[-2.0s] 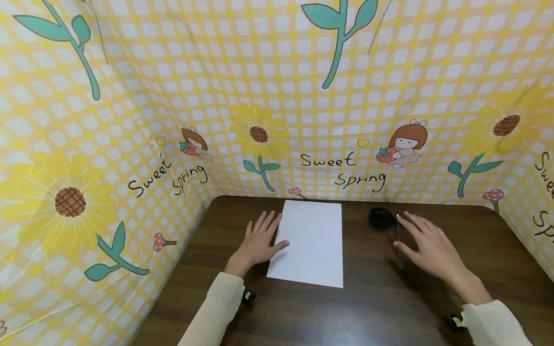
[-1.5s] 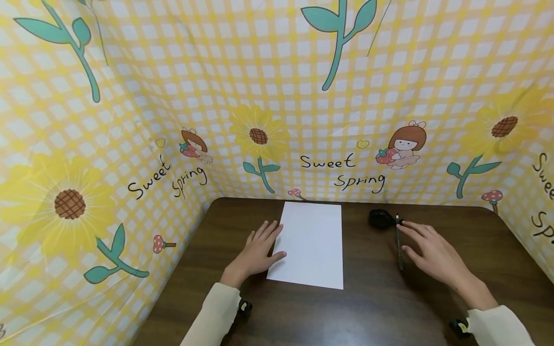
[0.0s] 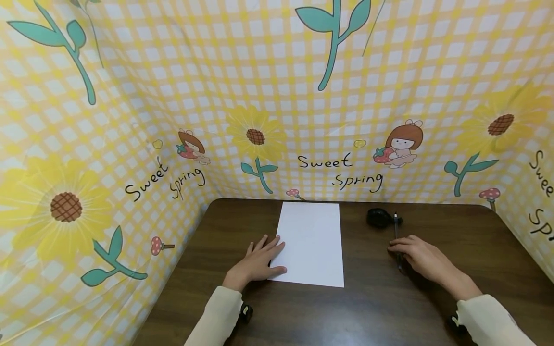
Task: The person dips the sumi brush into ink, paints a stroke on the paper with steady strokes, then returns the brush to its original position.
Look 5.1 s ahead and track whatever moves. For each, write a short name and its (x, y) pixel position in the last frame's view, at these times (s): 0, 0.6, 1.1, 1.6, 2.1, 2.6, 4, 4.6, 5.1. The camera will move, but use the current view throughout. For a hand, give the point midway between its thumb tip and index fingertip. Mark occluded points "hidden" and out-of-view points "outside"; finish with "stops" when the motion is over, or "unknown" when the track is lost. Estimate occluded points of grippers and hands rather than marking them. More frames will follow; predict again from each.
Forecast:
thin sumi ink brush: (397, 241) (397, 240) (396, 242) (394, 238) (398, 223) (401, 216) (398, 206) stops
right hand: (384, 251) (385, 252) (382, 251) (381, 243) (381, 225) (385, 217) (389, 202) stops

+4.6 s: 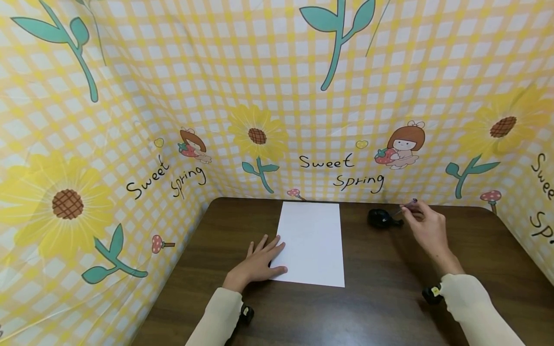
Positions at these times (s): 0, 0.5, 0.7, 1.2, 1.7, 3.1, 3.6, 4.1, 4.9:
thin sumi ink brush: (401, 210) (401, 210) (403, 209) (402, 207) (403, 209) (405, 209) (407, 210) (407, 210) (414, 209)
right hand: (393, 207) (394, 204) (395, 203) (395, 201) (395, 204) (397, 203) (397, 205) (398, 204) (410, 205)

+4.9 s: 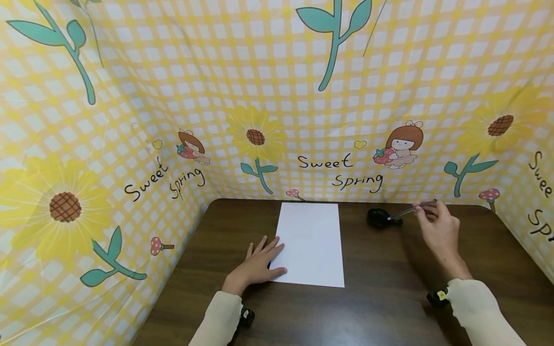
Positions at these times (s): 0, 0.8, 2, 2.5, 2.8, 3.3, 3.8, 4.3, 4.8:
thin sumi ink brush: (413, 209) (420, 210) (415, 210) (418, 210) (418, 210) (421, 211) (422, 211) (426, 210) (426, 208)
right hand: (409, 204) (416, 205) (411, 205) (413, 205) (415, 206) (417, 206) (418, 206) (422, 204) (422, 203)

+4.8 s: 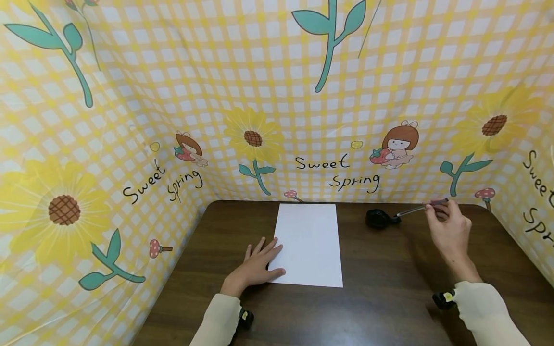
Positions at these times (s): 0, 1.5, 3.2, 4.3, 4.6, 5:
thin sumi ink brush: (422, 208) (407, 199) (373, 198) (347, 204) (341, 205) (332, 207)
right hand: (418, 202) (403, 195) (367, 195) (343, 200) (337, 201) (328, 203)

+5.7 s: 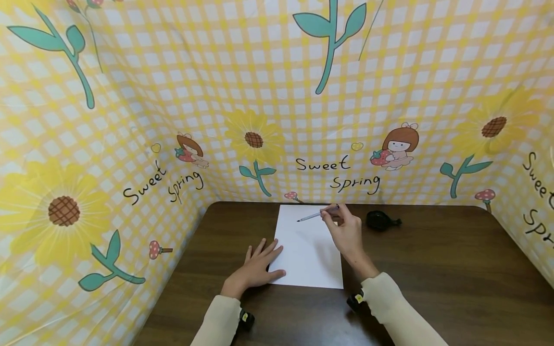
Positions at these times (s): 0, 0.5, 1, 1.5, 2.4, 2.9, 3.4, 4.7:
thin sumi ink brush: (319, 213) (311, 218) (306, 221) (303, 224) (300, 228) (300, 229) (300, 230) (311, 231)
right hand: (314, 210) (306, 214) (300, 218) (298, 220) (294, 225) (293, 226) (294, 226) (304, 227)

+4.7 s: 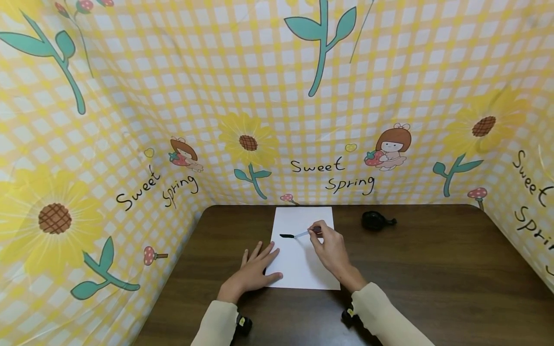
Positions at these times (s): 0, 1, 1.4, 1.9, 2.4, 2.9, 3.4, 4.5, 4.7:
thin sumi ink brush: (306, 233) (316, 233) (320, 232) (325, 231) (329, 232) (333, 232) (337, 232) stops
right hand: (299, 229) (309, 229) (312, 229) (317, 228) (322, 229) (327, 229) (331, 229) stops

